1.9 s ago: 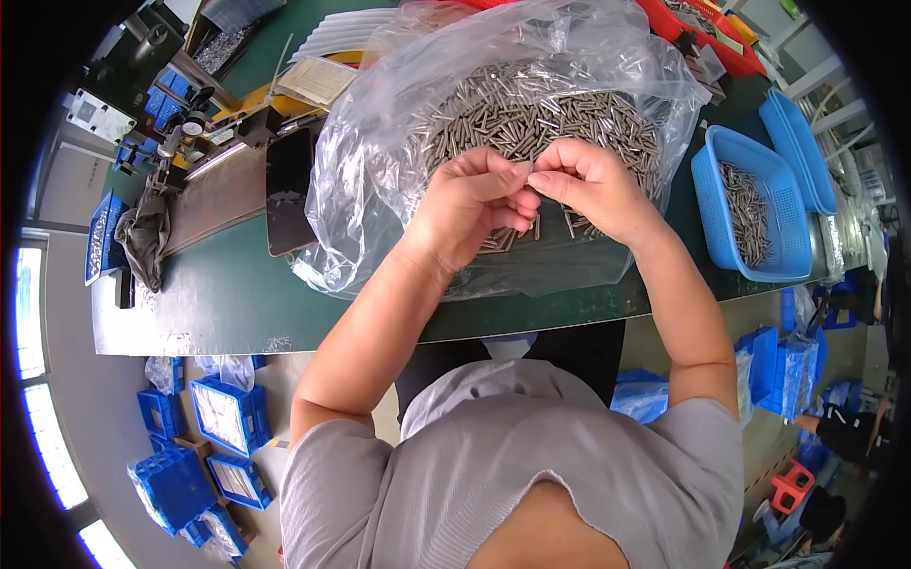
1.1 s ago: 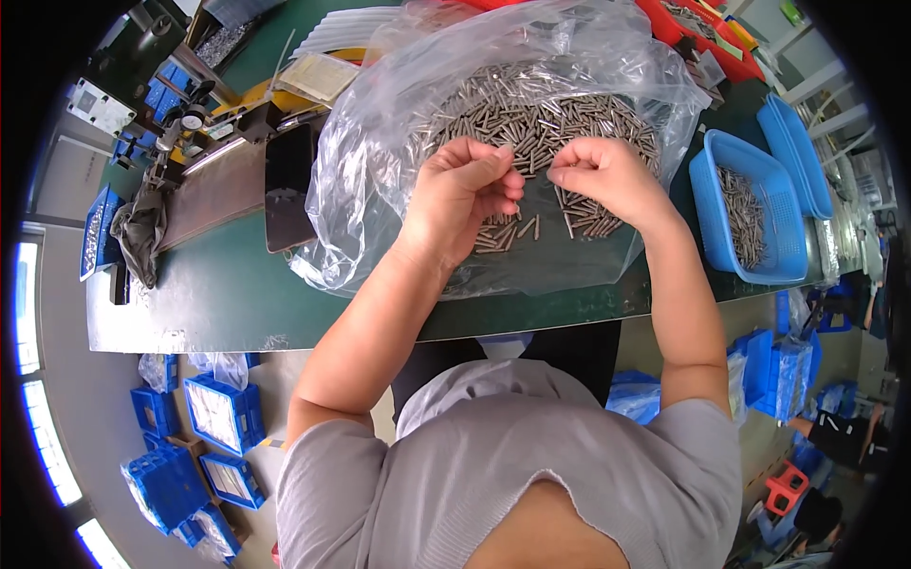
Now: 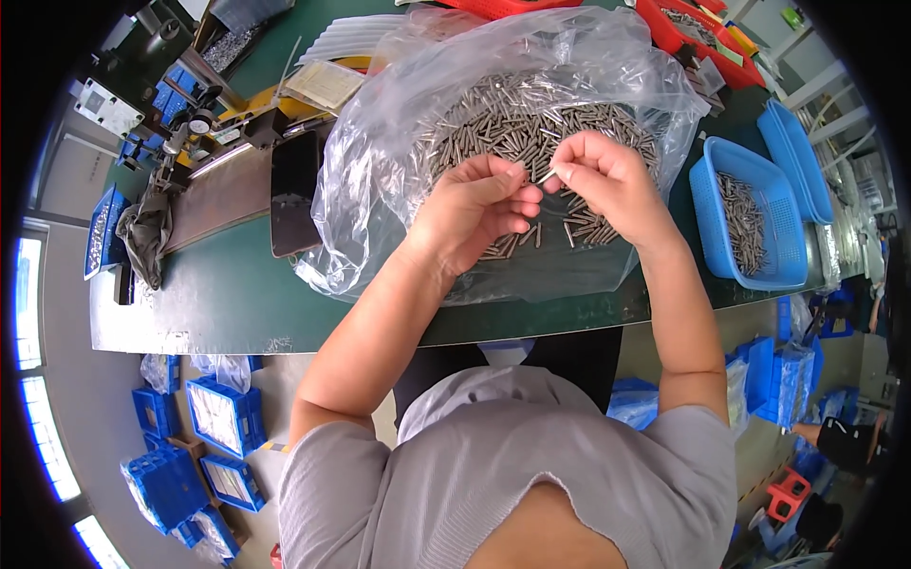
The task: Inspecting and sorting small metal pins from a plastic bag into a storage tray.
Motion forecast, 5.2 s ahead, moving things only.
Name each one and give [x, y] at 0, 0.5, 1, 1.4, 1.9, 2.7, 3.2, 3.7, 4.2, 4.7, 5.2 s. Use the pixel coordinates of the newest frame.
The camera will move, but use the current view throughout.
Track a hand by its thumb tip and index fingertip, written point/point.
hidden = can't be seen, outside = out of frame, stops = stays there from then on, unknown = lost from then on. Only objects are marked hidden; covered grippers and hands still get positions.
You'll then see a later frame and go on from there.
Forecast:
small metal pin: hidden hidden hidden hidden hidden hidden hidden [534, 169] [528, 163] [528, 182] [693, 140]
right hand: [564, 167]/[556, 166] [553, 169]/[547, 164] [560, 172]/[557, 162] [561, 168]/[557, 160] [546, 183]/[542, 180] [554, 189]/[566, 182] [549, 189]/[557, 184] [547, 166]/[545, 161] [540, 161]/[531, 148] [543, 184]/[542, 186] [706, 149]/[710, 147]

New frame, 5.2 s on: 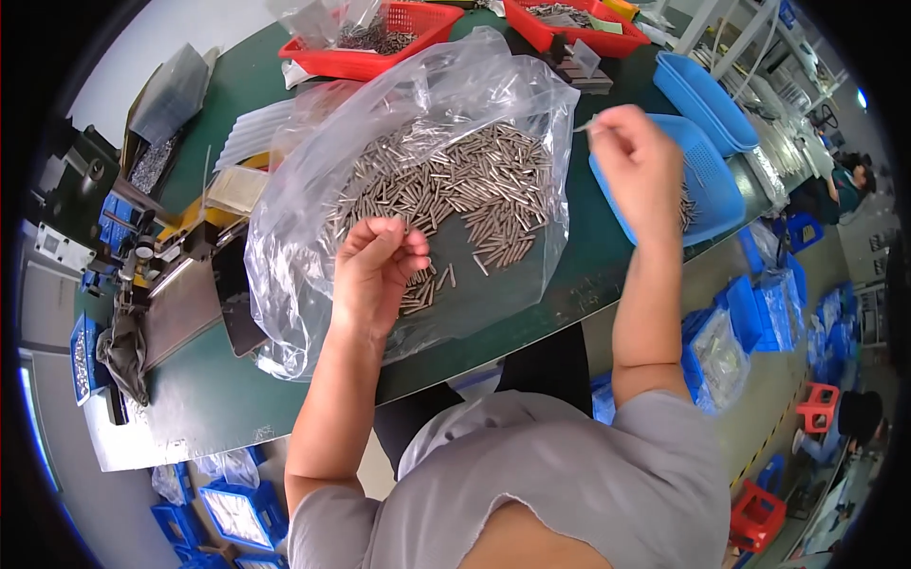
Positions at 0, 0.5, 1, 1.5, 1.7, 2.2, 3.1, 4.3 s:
small metal pin: hidden hidden hidden [429, 222] [429, 224] [463, 180] hidden hidden
left hand: [394, 225]/[400, 226] [395, 214]/[397, 217] [387, 205]/[397, 208] [411, 225]/[417, 230] [410, 226]/[416, 230] [402, 225]/[408, 226] [393, 222]/[399, 224] [414, 226]/[423, 232]
right hand: [597, 132]/[602, 128] [536, 234]/[531, 220] [464, 234]/[465, 233] [444, 215]/[444, 209] [443, 218]/[447, 215] [481, 158]/[475, 166] [462, 243]/[468, 232] [442, 220]/[447, 216]

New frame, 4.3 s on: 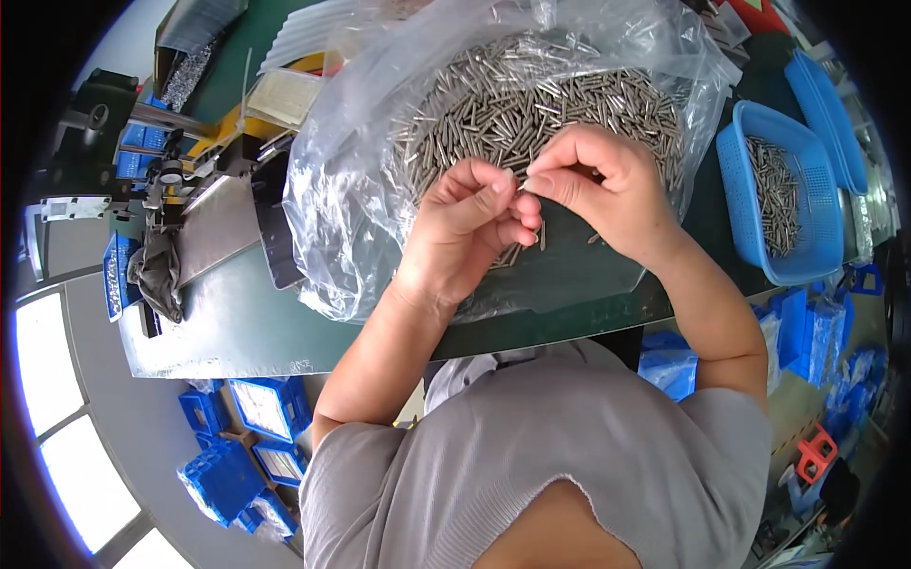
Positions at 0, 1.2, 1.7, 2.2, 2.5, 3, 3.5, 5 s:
small metal pin: hidden hidden hidden [547, 151] [523, 176] [520, 169] [517, 180] [521, 180]
left hand: [499, 175]/[508, 184] [453, 148]/[456, 158] [450, 146]/[455, 157] [490, 162]/[496, 172] [496, 170]/[508, 178] [496, 169]/[503, 176] [499, 166]/[501, 176] [505, 173]/[513, 184]
right hand: [537, 177]/[542, 172] [579, 112]/[567, 118] [545, 188]/[552, 177] [549, 162]/[549, 155] [532, 183]/[529, 176] [525, 181]/[519, 174] [528, 167]/[527, 169] [534, 178]/[550, 180]

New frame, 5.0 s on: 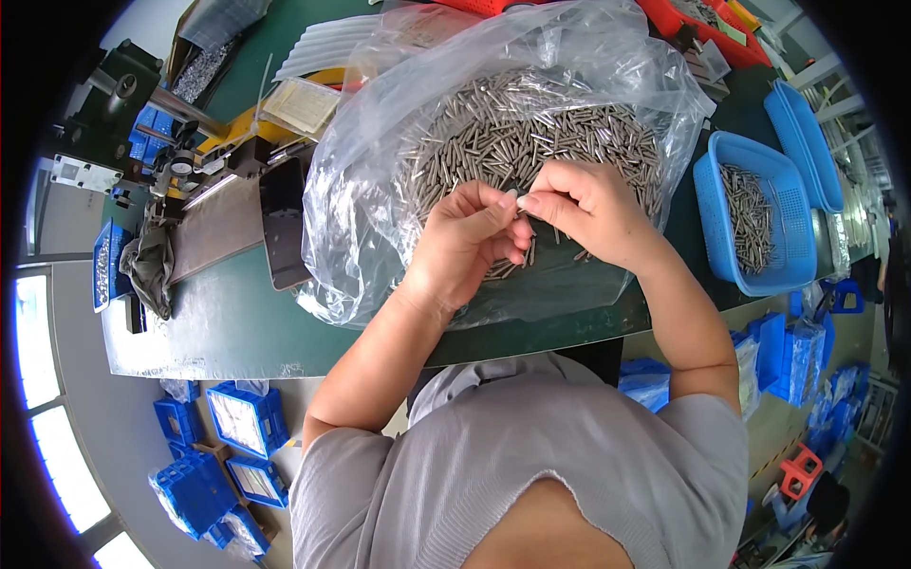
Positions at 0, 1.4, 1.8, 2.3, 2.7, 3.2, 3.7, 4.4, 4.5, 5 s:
small metal pin: hidden hidden [525, 191] [525, 221] [518, 203] [543, 165] hidden hidden hidden hidden
left hand: [504, 197]/[510, 206] [464, 177]/[473, 181] [481, 183]/[491, 191] [510, 195]/[510, 201] [499, 188]/[504, 194] [487, 181]/[490, 188] [472, 171]/[475, 181] [493, 182]/[500, 193] [496, 186]/[503, 195] [505, 189]/[512, 197]
right hand: [529, 201]/[543, 205] [538, 203]/[541, 197] [538, 201]/[542, 196] [532, 216]/[527, 223] [533, 194]/[530, 200] [552, 163]/[547, 169] [550, 215]/[550, 204] [541, 212]/[539, 213] [541, 215]/[538, 219] [529, 203]/[532, 208]

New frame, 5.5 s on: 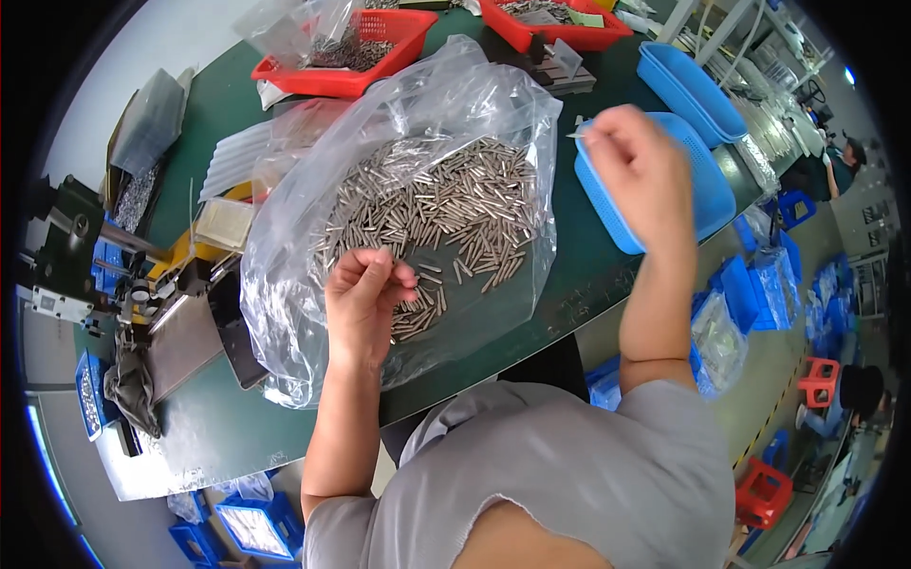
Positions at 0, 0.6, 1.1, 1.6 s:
left hand: [383, 250]/[391, 254] [372, 240]/[381, 244] [379, 240]/[388, 246] [401, 247]/[406, 253]
right hand: [595, 140]/[603, 138] [474, 251]/[466, 236] [451, 253]/[451, 245] [446, 258]/[446, 253]

